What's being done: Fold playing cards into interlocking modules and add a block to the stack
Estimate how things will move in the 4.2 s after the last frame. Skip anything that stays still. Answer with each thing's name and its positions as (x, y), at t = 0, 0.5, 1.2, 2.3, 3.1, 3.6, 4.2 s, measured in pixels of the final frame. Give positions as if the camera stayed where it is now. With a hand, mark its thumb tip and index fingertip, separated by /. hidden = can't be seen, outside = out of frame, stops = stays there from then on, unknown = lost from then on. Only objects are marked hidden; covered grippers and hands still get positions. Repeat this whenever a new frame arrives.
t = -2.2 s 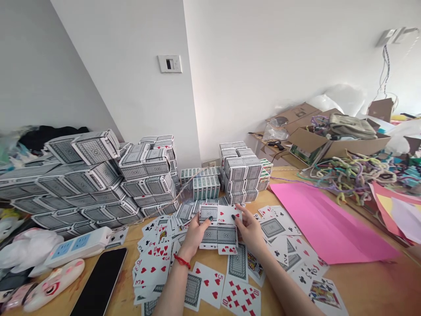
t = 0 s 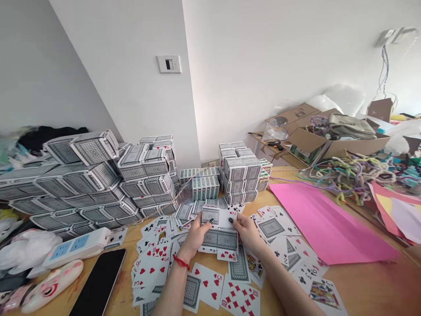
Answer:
left hand: (210, 221)/(211, 209) (214, 224)/(216, 212) (215, 221)/(216, 214) (212, 218)/(215, 217) (212, 217)/(214, 212) (207, 215)/(209, 211) (200, 213)/(201, 208)
right hand: (230, 219)/(236, 227) (227, 223)/(226, 229) (226, 227)/(230, 235) (229, 223)/(226, 228) (230, 222)/(227, 229) (233, 220)/(229, 229) (237, 216)/(236, 225)

